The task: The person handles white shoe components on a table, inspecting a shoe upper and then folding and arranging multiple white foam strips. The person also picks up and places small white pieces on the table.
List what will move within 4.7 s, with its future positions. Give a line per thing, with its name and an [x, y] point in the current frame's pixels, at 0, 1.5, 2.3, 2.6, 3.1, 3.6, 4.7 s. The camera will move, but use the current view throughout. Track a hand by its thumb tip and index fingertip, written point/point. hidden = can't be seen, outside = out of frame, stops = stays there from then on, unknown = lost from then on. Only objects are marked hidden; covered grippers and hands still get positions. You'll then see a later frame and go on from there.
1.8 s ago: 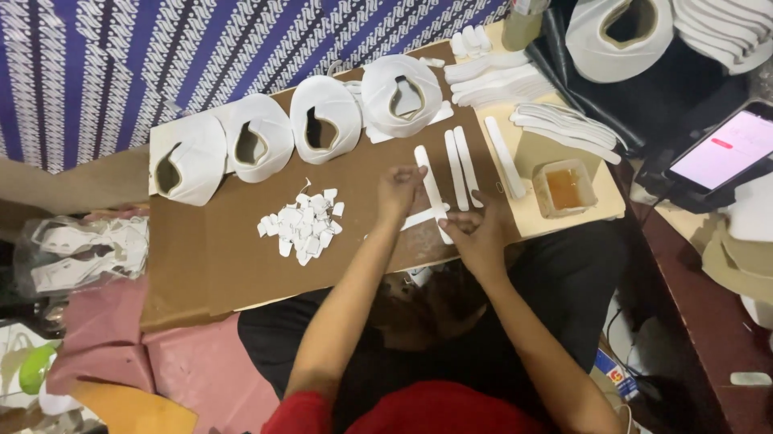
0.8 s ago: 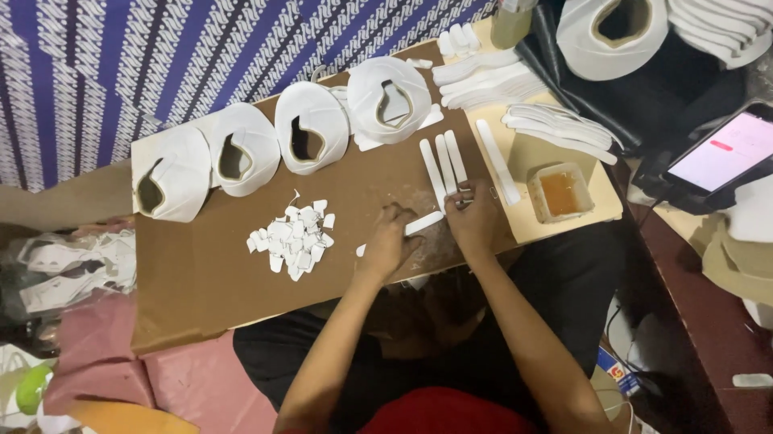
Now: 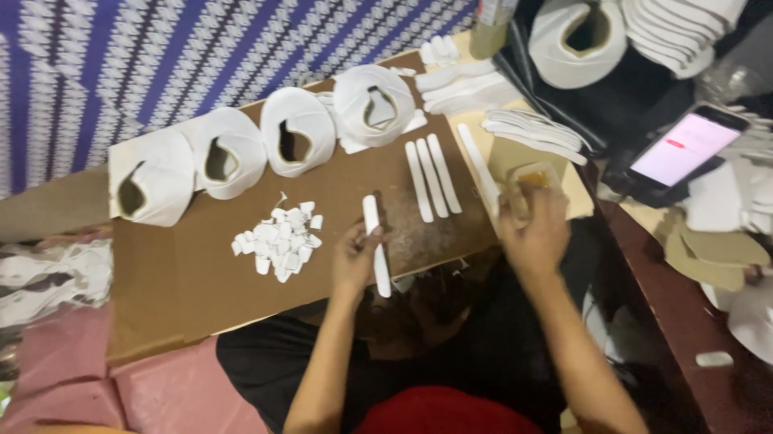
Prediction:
white foam strip: [377, 246] [409, 337] [410, 340] [411, 341] [412, 293] [398, 206] [400, 187]
white foam strip: [478, 165] [478, 165] [478, 165] [478, 165] [478, 165] [478, 165] [473, 143]
left hand: [383, 227]/[381, 222] [435, 305]/[435, 291] [437, 312]/[436, 295] [439, 311]/[439, 296] [408, 253]/[410, 248] [396, 192]/[390, 189] [364, 174]/[368, 181]
right hand: [500, 206]/[520, 191] [462, 301]/[437, 287] [474, 306]/[437, 301] [469, 308]/[430, 306] [458, 291]/[478, 267] [418, 235]/[455, 196] [477, 159]/[494, 129]

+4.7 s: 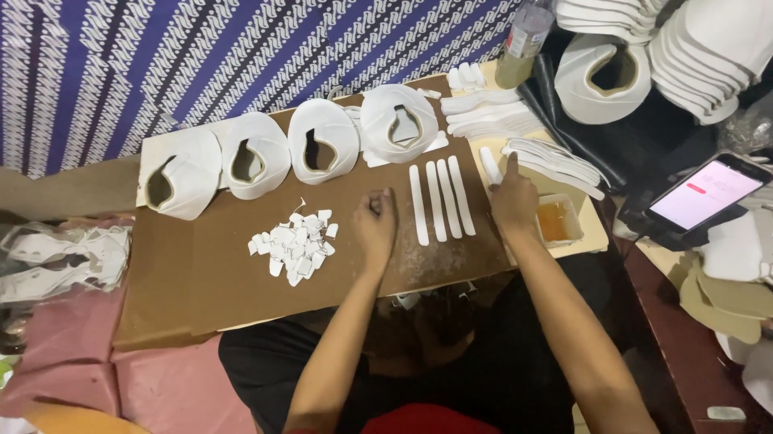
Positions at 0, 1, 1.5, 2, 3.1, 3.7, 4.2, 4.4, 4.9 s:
white foam strip: [493, 170] [501, 194] [449, 336] [420, 388] [412, 325] [400, 209] stops
left hand: [384, 191]/[386, 197] [475, 204]/[477, 196] [439, 296]/[444, 276] [447, 337]/[445, 318] [409, 277]/[406, 270] [394, 183]/[385, 187] [395, 184]/[389, 193] [387, 178]/[384, 189] [348, 228]/[359, 231]
right hand: [495, 186]/[515, 158] [499, 216]/[544, 170] [440, 340]/[500, 281] [465, 327]/[444, 313] [470, 315]/[473, 277] [407, 246]/[432, 225] [419, 232]/[441, 215] [478, 194]/[504, 168] [495, 182]/[516, 158]

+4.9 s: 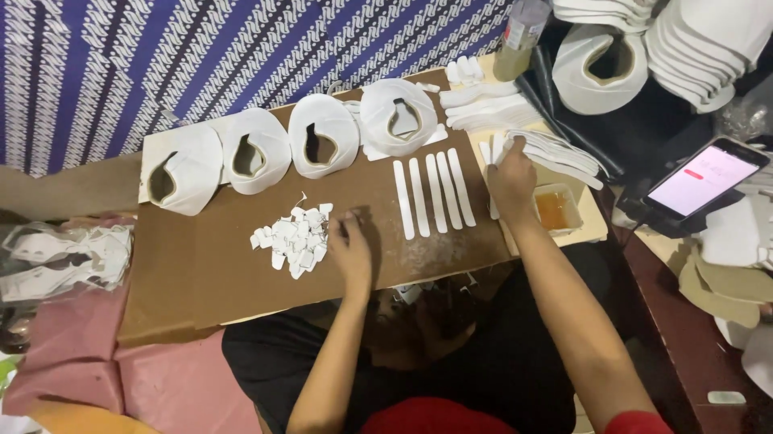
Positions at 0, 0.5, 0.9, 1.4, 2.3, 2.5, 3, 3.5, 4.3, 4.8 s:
white foam strip: [498, 152] [462, 233] [416, 334] [398, 339] [396, 352] [403, 337] [386, 235] [388, 198] stops
white foam strip: hidden [495, 180] [495, 180] [495, 180] [495, 180] [495, 180] [495, 180] [495, 180] [505, 146] [428, 276]
left hand: [350, 213]/[361, 216] [460, 220]/[452, 205] [446, 278]/[442, 266] [435, 295]/[436, 285] [434, 313]/[438, 294] [428, 294]/[429, 283] [383, 207]/[378, 211] [381, 176]/[376, 184] [370, 199]/[373, 190] [434, 239]/[442, 232]
right hand: [495, 168]/[516, 144] [457, 247]/[501, 206] [456, 283]/[440, 272] [462, 283]/[444, 276] [500, 277]/[459, 284] [485, 286]/[482, 283] [401, 258]/[423, 229] [495, 235]/[519, 207] [496, 165]/[517, 139] [527, 235]/[554, 208]

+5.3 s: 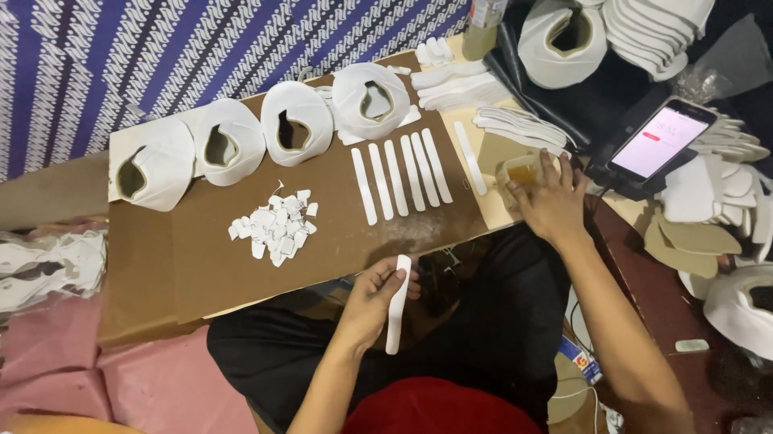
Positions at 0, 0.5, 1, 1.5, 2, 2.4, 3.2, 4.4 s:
white foam strip: [397, 304] [394, 283] [396, 329] [393, 326] [396, 329] [364, 250] [347, 191] [346, 187]
white foam strip: [470, 158] [470, 158] [470, 158] [470, 158] [470, 158] [470, 158] [470, 158] [421, 239]
left hand: [405, 271]/[414, 262] [409, 260]/[406, 253] [430, 291]/[427, 277] [422, 289]/[420, 276] [424, 290]/[423, 279] [354, 213]/[355, 218] [343, 165]/[336, 169] [408, 228]/[406, 214]
right hand: [510, 185]/[525, 196] [522, 207]/[534, 211] [446, 289]/[422, 273] [459, 285]/[427, 275] [452, 288]/[416, 280] [377, 282]/[399, 242] [429, 209]/[447, 184] [409, 250]/[448, 212]

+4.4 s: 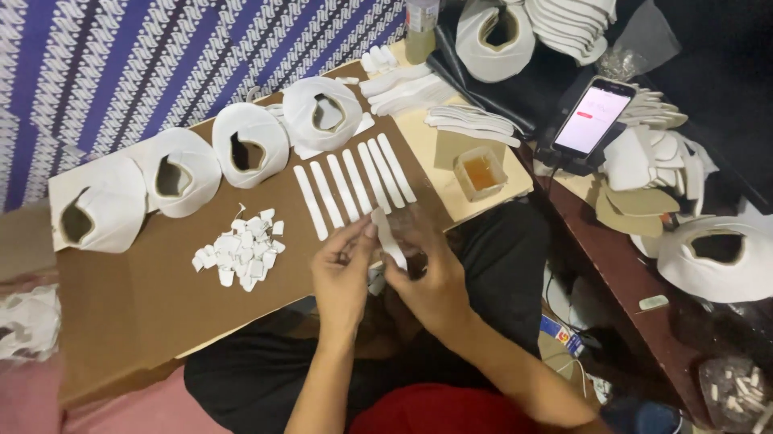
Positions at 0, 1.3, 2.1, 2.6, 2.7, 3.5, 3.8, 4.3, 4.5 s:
white foam strip: [389, 239] [364, 376] [365, 375] [347, 287] [339, 273] [301, 208] stops
left hand: [374, 230]/[370, 216] [378, 323]/[380, 309] [379, 326]/[376, 310] [325, 257]/[328, 258] [328, 253]/[328, 254] [300, 204]/[292, 210] [298, 200]/[286, 208] [498, 199]/[459, 145] [500, 199]/[468, 154]
right hand: [378, 252]/[410, 208] [405, 303]/[370, 301] [424, 292]/[385, 302] [356, 292]/[377, 253] [347, 276]/[368, 247] [382, 247]/[397, 231] [454, 217]/[464, 197] [507, 184]/[495, 153] [508, 193]/[493, 159]

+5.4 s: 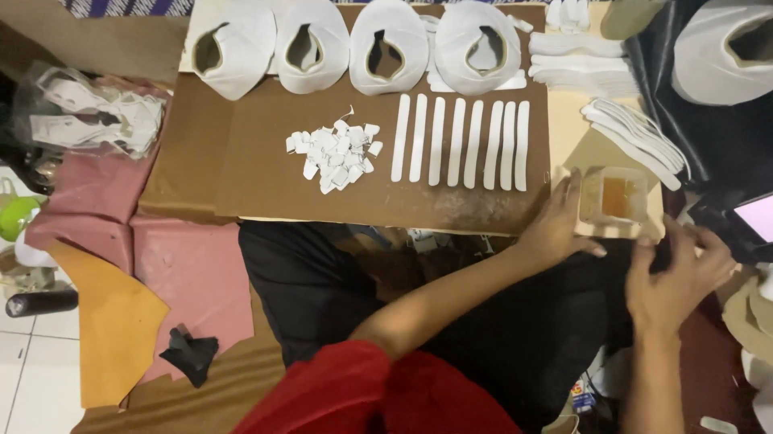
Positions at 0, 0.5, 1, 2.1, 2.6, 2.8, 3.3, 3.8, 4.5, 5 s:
small white tab piece: hidden hidden [348, 184] [446, 212] stops
left hand: [602, 254]/[585, 177] [345, 185]/[331, 170] [354, 194]/[350, 189] [438, 219]/[438, 212] stops
right hand: [649, 240]/[671, 221] [637, 217]/[645, 200] [612, 205]/[621, 206] [609, 226]/[615, 230] [461, 234]/[451, 218] [455, 237]/[452, 221] [458, 238]/[456, 218] [458, 237]/[450, 212] [460, 238]/[452, 213] [477, 233]/[474, 222]

